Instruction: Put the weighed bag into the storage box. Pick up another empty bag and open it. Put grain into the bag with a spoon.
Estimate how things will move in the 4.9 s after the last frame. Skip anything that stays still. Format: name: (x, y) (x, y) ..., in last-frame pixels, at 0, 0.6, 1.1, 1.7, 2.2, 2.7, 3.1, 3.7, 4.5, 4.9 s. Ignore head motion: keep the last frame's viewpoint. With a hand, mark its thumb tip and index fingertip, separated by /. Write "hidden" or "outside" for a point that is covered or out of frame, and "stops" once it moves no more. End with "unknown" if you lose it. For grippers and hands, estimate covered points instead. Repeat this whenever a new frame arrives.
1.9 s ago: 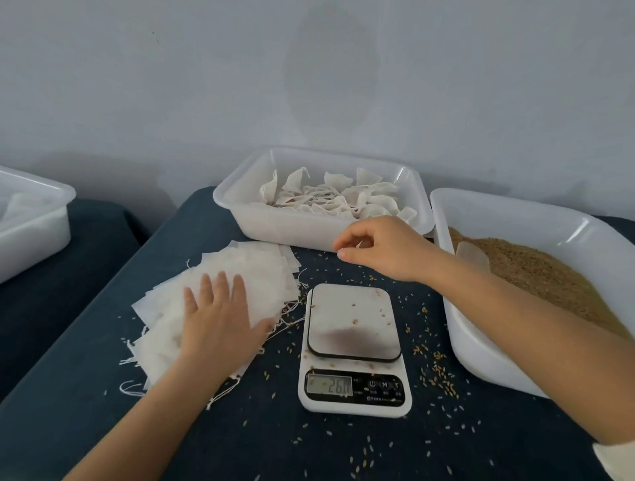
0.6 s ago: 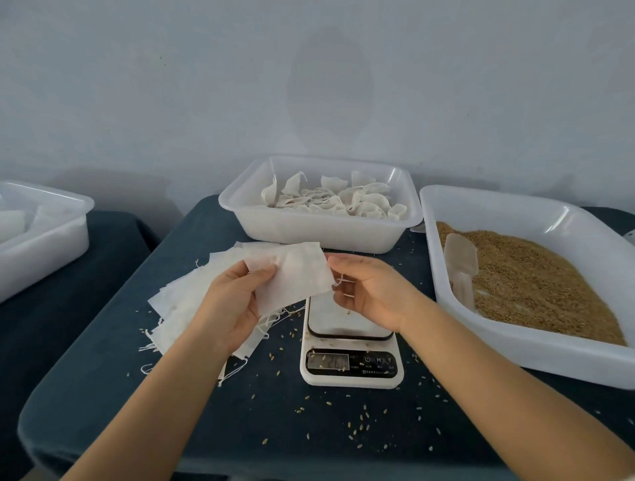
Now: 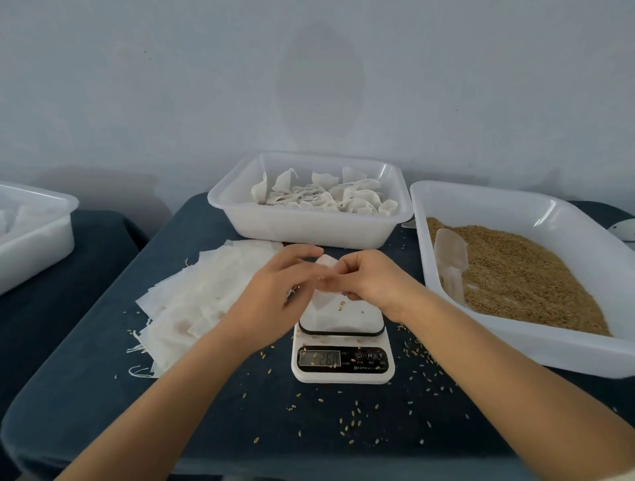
white drawstring filter bag: (324, 273) (349, 303) (345, 284) (354, 290) (355, 292) (361, 294) (355, 292) (356, 283) (330, 259) (327, 272)
clear plastic scoop: (450, 262) (450, 262) (450, 262) (451, 259) (470, 235) (490, 282) (454, 249) (447, 232) (469, 205) (415, 233)
left hand: (309, 278)/(335, 266) (337, 300)/(339, 270) (342, 286)/(333, 280) (344, 276)/(342, 274) (346, 277)/(345, 276) (356, 276)/(354, 277) (347, 275)/(345, 276) (349, 269)/(348, 268) (329, 245)/(331, 246) (321, 248)/(324, 252)
right hand: (307, 285)/(329, 287) (331, 276)/(339, 280) (350, 262)/(355, 271) (446, 278)/(467, 279) (479, 246)/(491, 255) (522, 275)/(526, 277) (470, 243)/(477, 253) (474, 246)/(471, 247) (497, 224)/(489, 197) (470, 252)/(442, 220)

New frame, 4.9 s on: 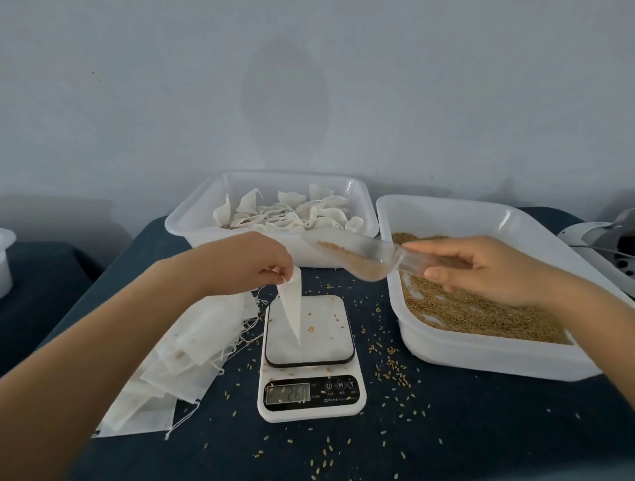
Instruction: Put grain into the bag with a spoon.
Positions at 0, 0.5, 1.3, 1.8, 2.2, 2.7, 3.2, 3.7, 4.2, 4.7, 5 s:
white drawstring filter bag: (291, 300) (282, 297) (283, 333) (275, 341) (272, 341) (267, 346) (279, 345) (282, 341) (280, 334) (280, 324) (278, 311)
clear plastic scoop: (375, 258) (381, 277) (374, 297) (368, 305) (361, 303) (351, 295) (357, 291) (352, 285) (337, 275) (333, 265) (355, 252)
left hand: (284, 275)/(287, 279) (276, 262)/(288, 266) (297, 315)/(302, 319) (293, 321)/(299, 325) (302, 325)/(307, 326) (298, 325)/(297, 324) (306, 326)/(304, 324) (305, 323)/(303, 323) (300, 317)/(299, 315) (290, 309)/(288, 308) (276, 292)/(273, 295)
right hand: (429, 275)/(401, 242) (437, 294)/(403, 262) (438, 301)/(401, 273) (416, 307)/(384, 285) (404, 298)/(370, 285) (396, 286)/(359, 276) (399, 277)/(365, 273) (394, 267)/(359, 266) (363, 251)/(345, 238) (375, 246)/(352, 240) (413, 233)/(377, 218)

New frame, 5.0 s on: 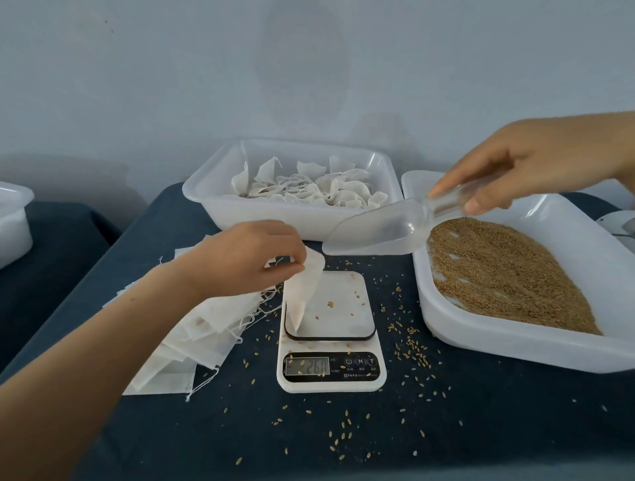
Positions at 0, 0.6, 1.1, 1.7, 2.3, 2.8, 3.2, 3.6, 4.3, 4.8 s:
white drawstring filter bag: (303, 284) (313, 263) (328, 277) (316, 281) (315, 282) (298, 257) (312, 288) (318, 292) (323, 289) (320, 282)
clear plastic scoop: (399, 224) (467, 182) (505, 278) (440, 228) (440, 219) (463, 206) (415, 261) (414, 266) (399, 241) (431, 201)
left hand: (301, 265)/(297, 267) (314, 234)/(308, 240) (327, 250)/(319, 256) (312, 257)/(308, 262) (315, 257)/(309, 262) (290, 240)/(288, 245) (317, 268)/(318, 272) (329, 272)/(330, 276) (331, 272)/(332, 275) (320, 258)/(319, 262)
right hand: (463, 207)/(419, 190) (511, 193)/(497, 177) (525, 269)/(540, 281) (462, 232)/(459, 233) (444, 222)/(447, 236) (503, 230)/(484, 202) (480, 273)/(440, 238) (471, 269)/(433, 243) (432, 213)/(400, 210) (492, 192)/(464, 181)

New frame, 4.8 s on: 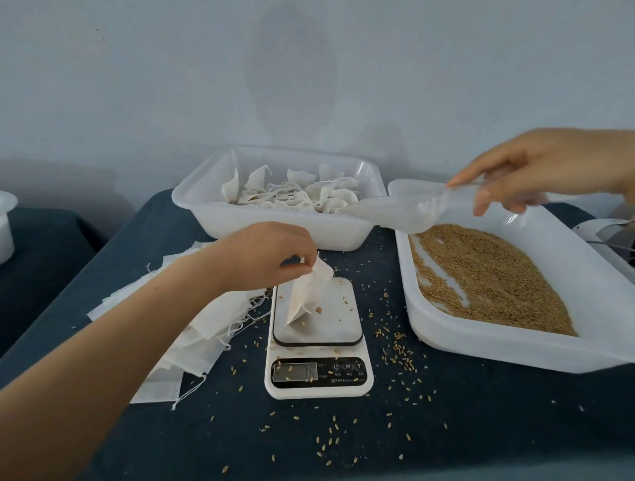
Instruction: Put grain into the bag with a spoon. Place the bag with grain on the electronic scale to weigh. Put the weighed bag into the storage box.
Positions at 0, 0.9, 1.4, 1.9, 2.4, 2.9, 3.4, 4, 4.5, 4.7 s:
white drawstring filter bag: (309, 289) (314, 281) (314, 281) (294, 315) (308, 271) (319, 231) (319, 233) (315, 166) (314, 194) hidden
clear plastic scoop: (414, 209) (453, 265) stops
left hand: (308, 264)/(307, 268) (320, 277)/(319, 236) (269, 287)/(263, 272) (252, 308)/(250, 308) (252, 308)/(249, 309) (251, 308)/(249, 310) (251, 322)/(256, 315) (245, 293)/(228, 311) (242, 305)/(228, 303) (231, 305)/(231, 292)
right hand: (471, 201)/(445, 191) (442, 228)/(443, 213) (308, 324)/(311, 273) (300, 329)/(289, 297) (310, 254)/(316, 264) (321, 213)/(327, 220) (321, 213)/(322, 213) (322, 151)/(319, 146) (316, 197)/(305, 190) (309, 185)/(292, 167)

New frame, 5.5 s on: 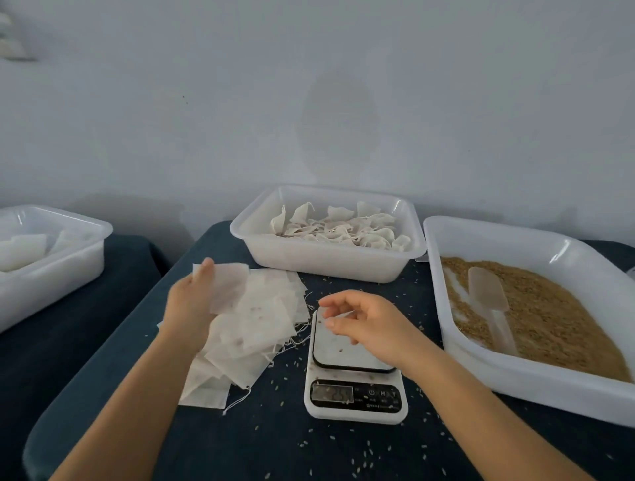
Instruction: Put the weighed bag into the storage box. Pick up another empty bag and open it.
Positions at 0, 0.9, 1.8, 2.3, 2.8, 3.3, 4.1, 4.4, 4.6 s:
white drawstring filter bag: (222, 287) (362, 347) (362, 352) (374, 347) (380, 361) (364, 327) (374, 336) (375, 335) (400, 364)
clear plastic scoop: (490, 303) (490, 303) (490, 303) (490, 303) (490, 303) (490, 303) (471, 303) stops
left hand: (210, 259)/(223, 273) (372, 354)/(369, 334) (343, 356)/(342, 350) (372, 383)/(363, 373) (376, 348)/(358, 351) (362, 322)/(360, 310) (370, 330)/(366, 324) (370, 327)/(373, 313) (410, 329)/(440, 292)
right hand: (322, 318)/(315, 300) (348, 335)/(362, 358) (364, 353)/(366, 352) (377, 347)/(358, 333) (377, 332)/(355, 325) (454, 268)/(456, 287) (480, 344)/(487, 340) (477, 337)/(490, 344) (475, 330)/(483, 337)

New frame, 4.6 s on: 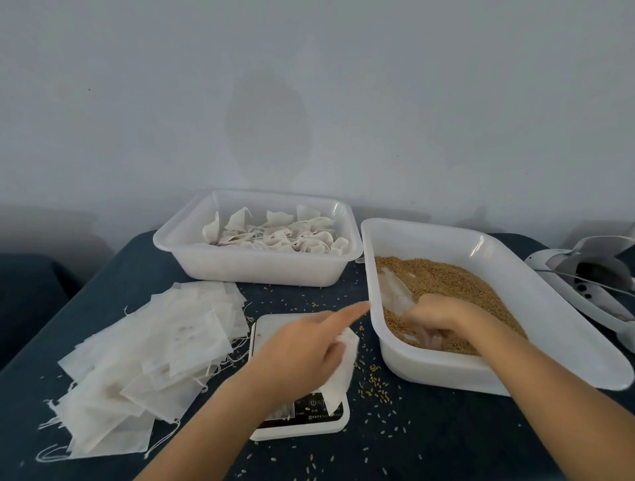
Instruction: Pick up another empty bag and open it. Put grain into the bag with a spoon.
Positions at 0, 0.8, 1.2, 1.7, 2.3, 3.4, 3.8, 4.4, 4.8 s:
white drawstring filter bag: (337, 372) (387, 403) (385, 405) (379, 404) (395, 411) (345, 376) (287, 335) (271, 335) (263, 326)
clear plastic scoop: (401, 300) (432, 284) (473, 263) (484, 248) (501, 234) (441, 278) (454, 322) (414, 304) (422, 300)
white plastic tub of grain: (468, 305) (470, 301) (467, 300) (475, 284) (488, 288) (467, 305) stops
left hand: (346, 335)/(371, 295) (386, 354)/(385, 348) (386, 358)/(378, 351) (379, 355)/(376, 349) (394, 362)/(394, 357) (346, 346)/(346, 328) (284, 313)/(295, 301) (268, 317)/(265, 319) (260, 304)/(264, 306)
right hand: (409, 325)/(416, 331) (444, 290)/(466, 288) (493, 268)/(523, 250) (506, 254)/(520, 245) (520, 239)/(540, 245) (468, 287)/(478, 292) (491, 314)/(490, 317) (435, 316)/(442, 312) (454, 314)/(458, 295)

